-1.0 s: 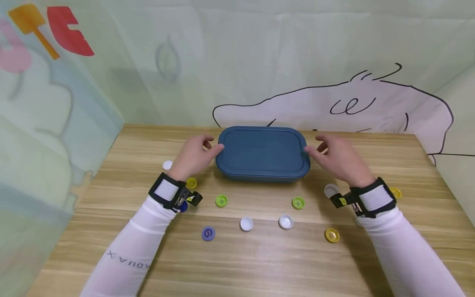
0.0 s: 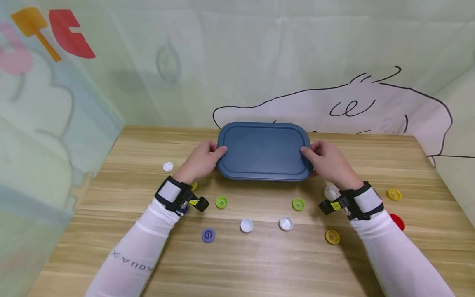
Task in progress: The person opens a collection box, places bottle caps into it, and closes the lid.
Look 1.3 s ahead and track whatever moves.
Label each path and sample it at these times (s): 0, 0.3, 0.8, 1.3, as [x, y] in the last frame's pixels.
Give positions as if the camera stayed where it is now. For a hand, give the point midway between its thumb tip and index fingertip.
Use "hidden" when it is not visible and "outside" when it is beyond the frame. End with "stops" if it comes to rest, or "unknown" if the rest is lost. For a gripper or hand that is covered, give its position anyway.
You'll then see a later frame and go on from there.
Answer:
dark blue box lid: [264, 151] [268, 142] stops
left hand: [228, 150] [224, 136] stops
right hand: [309, 150] [315, 142] stops

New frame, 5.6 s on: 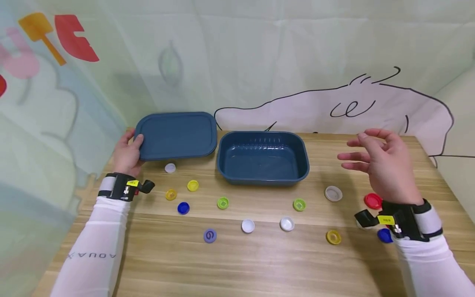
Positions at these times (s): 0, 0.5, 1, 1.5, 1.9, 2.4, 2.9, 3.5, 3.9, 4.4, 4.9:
dark blue box lid: [177, 135] [177, 140] [179, 142] [179, 139] [180, 139] [180, 155] stops
white bottle cap: [170, 167] [170, 167] [170, 167] [170, 167] [170, 167] [170, 167] [170, 167] [170, 167] [170, 167] [164, 181] [166, 171]
left hand: [145, 131] [148, 132] [150, 132] [148, 130] [149, 132] [147, 144] [147, 150] [146, 148] [159, 155] [172, 176] [175, 170]
right hand: [368, 135] [366, 136] [363, 137] [365, 138] [366, 138] [368, 139] [366, 140] [341, 151] [343, 160] [343, 166] [343, 167]

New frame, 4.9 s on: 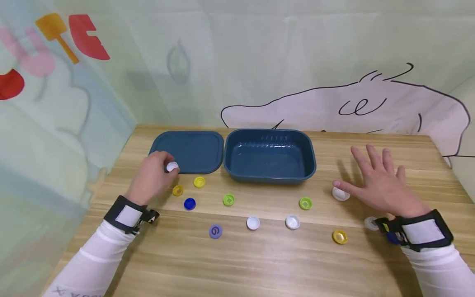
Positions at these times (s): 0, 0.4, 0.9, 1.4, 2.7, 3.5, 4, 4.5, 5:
white bottle cap: [172, 167] [219, 143] [256, 152] [257, 159] stops
yellow bottle cap: [200, 181] [200, 181] hidden hidden [199, 182] [229, 155] [257, 162] [255, 169] [255, 169]
left hand: [182, 166] [230, 144] [263, 152] [260, 143] [210, 184] [238, 159] [264, 165] [262, 159] [224, 156]

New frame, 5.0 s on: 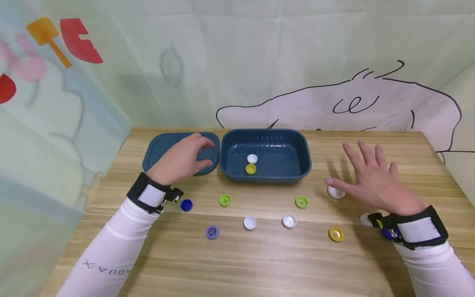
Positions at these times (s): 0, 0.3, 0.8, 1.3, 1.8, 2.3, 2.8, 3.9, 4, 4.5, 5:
golden bottle cap: hidden [174, 192] [174, 189] [181, 178] [223, 146] [243, 146] [242, 153] stops
red bottle cap: hidden hidden hidden hidden hidden hidden hidden [376, 194] [376, 194] [341, 156] [284, 149]
left hand: [219, 156] [192, 174] [187, 190] [193, 180] [233, 150] [250, 148] [250, 144] [194, 173] unknown

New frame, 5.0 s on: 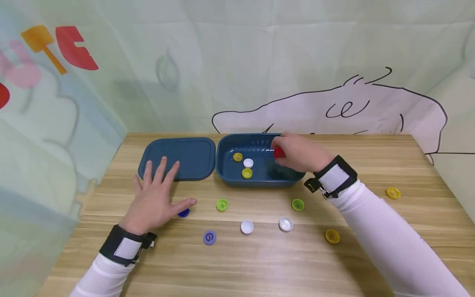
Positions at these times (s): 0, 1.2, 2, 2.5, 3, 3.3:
red bottle cap: [279, 153] [268, 163] stops
golden bottle cap: [393, 193] [393, 193] [382, 179] [332, 149] [270, 143] [260, 149]
right hand: [279, 156] [368, 170] [378, 183] [329, 151] [270, 147] [260, 152]

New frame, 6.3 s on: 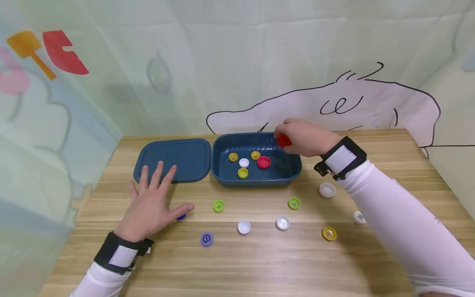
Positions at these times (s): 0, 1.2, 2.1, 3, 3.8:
dark red bottle cap: [284, 140] [276, 155] stops
dark blue bottle cap: [181, 216] [181, 216] [180, 212] [223, 158] [227, 177]
right hand: [284, 146] [329, 154] [352, 178] stops

